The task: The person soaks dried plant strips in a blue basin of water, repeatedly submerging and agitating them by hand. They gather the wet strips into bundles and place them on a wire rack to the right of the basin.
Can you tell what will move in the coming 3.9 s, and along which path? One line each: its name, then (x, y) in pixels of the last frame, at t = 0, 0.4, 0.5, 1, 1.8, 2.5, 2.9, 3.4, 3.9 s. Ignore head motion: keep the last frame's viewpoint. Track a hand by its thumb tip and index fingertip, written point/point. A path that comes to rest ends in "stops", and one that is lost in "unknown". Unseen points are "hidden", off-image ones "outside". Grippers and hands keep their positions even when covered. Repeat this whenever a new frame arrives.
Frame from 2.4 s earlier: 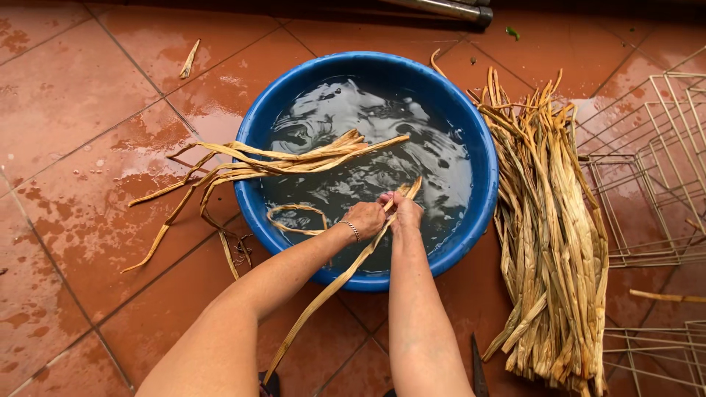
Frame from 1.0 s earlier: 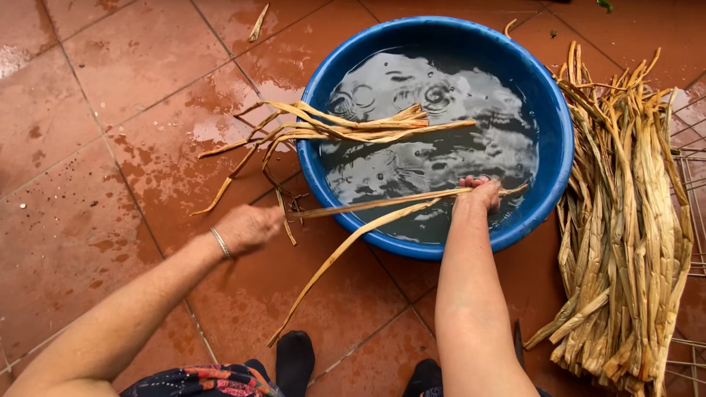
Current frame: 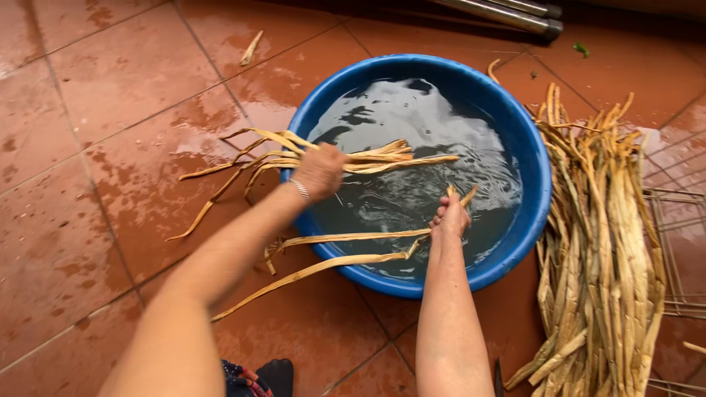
small bundle of long tan plant strips: (370, 247) (381, 245) (385, 249) (384, 248) (382, 256) (374, 237) (376, 247) (372, 248) (373, 253)
left hand: (334, 170)/(336, 165) (390, 205)/(389, 201) (393, 208)/(390, 207) (416, 197)/(411, 203) (421, 198)/(420, 207) (404, 253)/(393, 254) (352, 271)/(341, 270) (284, 298)/(277, 298) (227, 321)/(219, 342)
right hand: (452, 193)/(443, 203) (436, 193)/(434, 197) (433, 189)/(431, 191) (426, 187)/(429, 190) (425, 192)/(421, 192) (454, 207)/(447, 206) (458, 209)/(455, 211) (471, 212)/(463, 211) (486, 212)/(475, 210)

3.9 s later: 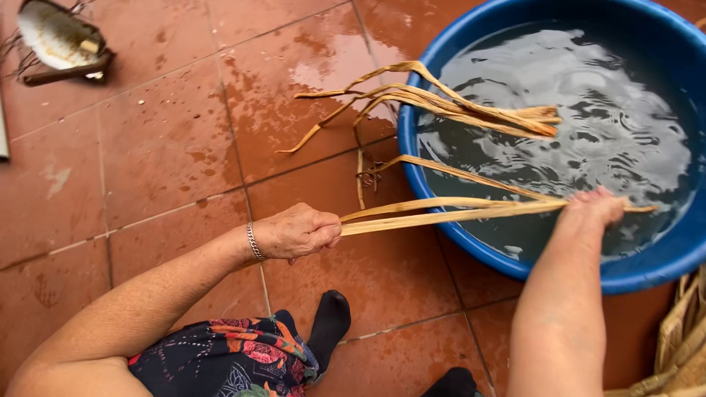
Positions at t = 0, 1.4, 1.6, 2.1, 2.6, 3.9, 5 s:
small bundle of long tan plant strips: (474, 206) (462, 215) (456, 208) (465, 195) (465, 195) (451, 194) (471, 196)
left hand: (333, 231)/(323, 247) (478, 180)/(474, 192) (472, 176)/(468, 188) (466, 202)/(452, 216) (444, 213)/(432, 219) (434, 111)/(442, 107) (487, 138)/(495, 121)
right hand: (621, 192)/(605, 187) (488, 147)/(477, 159) (486, 146)/(484, 157) (527, 155)/(528, 165) (513, 159)/(520, 165) (564, 151)/(563, 150) (546, 141)/(547, 143)

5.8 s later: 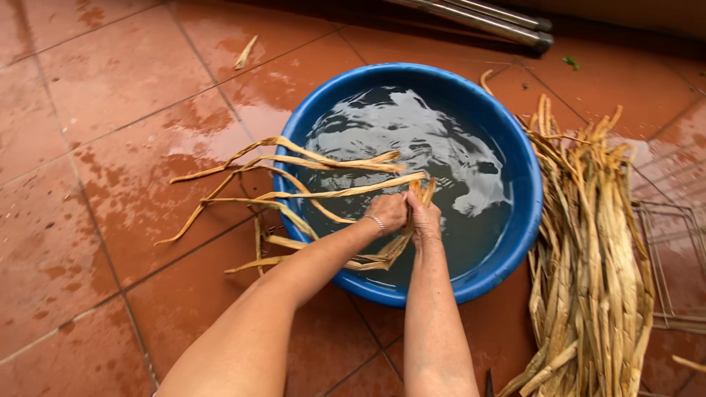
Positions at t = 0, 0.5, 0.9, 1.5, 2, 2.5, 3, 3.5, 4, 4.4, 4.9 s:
small bundle of long tan plant strips: (375, 259) (356, 242) (373, 253) (375, 279) (379, 271) (376, 272) (361, 256) (382, 249) (385, 245) (395, 232) (468, 234)
left hand: (404, 202)/(401, 205) (399, 251)/(393, 248) (320, 280)/(311, 280) (283, 267)/(276, 257) (401, 223)/(394, 225) (419, 202)/(415, 215) (409, 242)/(401, 244) (304, 272)/(295, 272) (216, 262)/(206, 264) (267, 254)/(267, 204) (356, 259)/(371, 243)
right hand: (407, 195)/(409, 196) (451, 215)/(450, 218) (491, 218)/(482, 222) (429, 211)/(438, 220) (437, 200)/(439, 207) (421, 200)/(419, 201) (450, 213)/(448, 213) (474, 224)/(472, 224) (488, 223)/(486, 222) (505, 219)/(491, 216) (656, 212)/(639, 217)

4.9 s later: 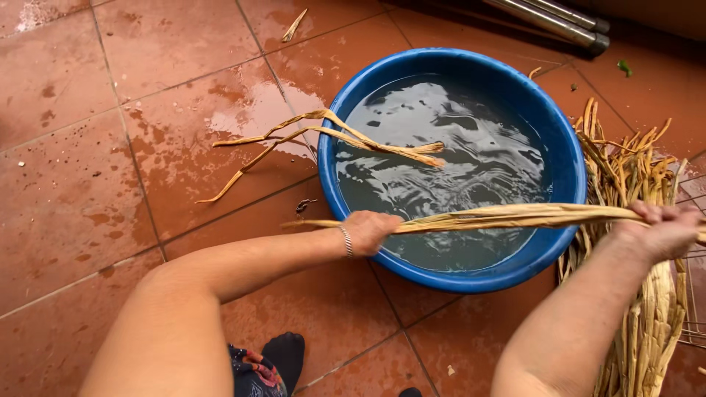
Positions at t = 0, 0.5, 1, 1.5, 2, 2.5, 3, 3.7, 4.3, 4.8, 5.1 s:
small bundle of long tan plant strips: (496, 217) (394, 229) (380, 233) (381, 228) (385, 233) (380, 229) (366, 214) (398, 221) (387, 215) (395, 211) (385, 214)
left hand: (383, 232)/(399, 218) (354, 190)/(368, 158) (404, 170)/(403, 166) (421, 162)/(423, 138) (448, 189)/(444, 192) (459, 188)/(453, 198) (422, 226)/(414, 224) (309, 251)/(299, 250) (173, 209)/(169, 210) (248, 130)/(260, 102) (445, 175)/(437, 164)
right hand: (691, 209)/(673, 213) (493, 179)/(480, 183) (449, 186)/(450, 191) (459, 178)/(458, 177) (459, 189)/(459, 189) (460, 184)/(455, 183) (481, 199)/(475, 199) (505, 201)/(494, 207) (515, 203)/(501, 206) (487, 173)/(488, 177) (470, 176)/(471, 177)

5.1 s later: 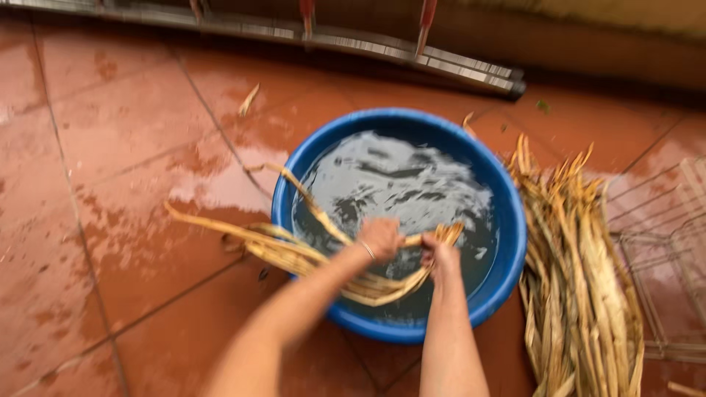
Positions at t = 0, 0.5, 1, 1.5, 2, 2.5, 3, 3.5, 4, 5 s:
small bundle of long tan plant strips: (347, 281) (344, 288) (355, 284) (382, 294) (401, 282) (431, 277) (433, 262) (448, 258) (362, 263) (351, 263)
left hand: (399, 237)/(391, 227) (421, 251)/(419, 256) (422, 287)/(421, 281) (359, 334)/(357, 331) (324, 338)/(314, 341) (322, 355)/(313, 357) (286, 276)/(278, 277) (333, 250)/(321, 214) (334, 256)/(330, 248) (444, 251)/(448, 245)
right hand: (425, 233)/(427, 235) (423, 244)/(421, 244) (449, 246)/(445, 246) (493, 251)/(483, 253) (532, 228)/(518, 231) (584, 223)/(579, 226) (611, 244)/(605, 244) (631, 232)/(622, 232) (432, 245)/(432, 239) (447, 214)/(429, 214)

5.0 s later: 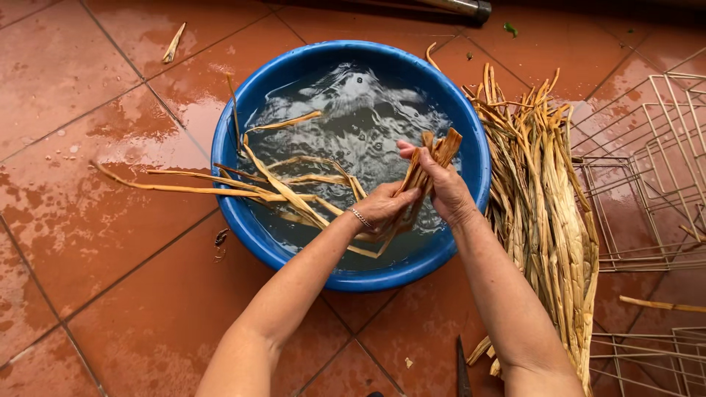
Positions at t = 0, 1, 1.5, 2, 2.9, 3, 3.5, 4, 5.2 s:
small bundle of long tan plant strips: (325, 210) (317, 220) (410, 190) (439, 144) (372, 134) (382, 142) (530, 147) (675, 208) hidden
left hand: (420, 189)/(424, 183) (412, 197)/(405, 176) (360, 215)/(358, 206) (309, 149)/(303, 152) (377, 237)/(382, 172) (412, 226)/(405, 157) (400, 234)/(397, 221) (442, 63)/(446, 51) (443, 220)/(446, 209)
right hand: (424, 148)/(404, 151) (417, 172)/(434, 139) (579, 114)/(570, 139) (664, 136)/(643, 149) (405, 158)/(408, 168) (433, 119)/(432, 134) outside outside (608, 375)/(621, 385)

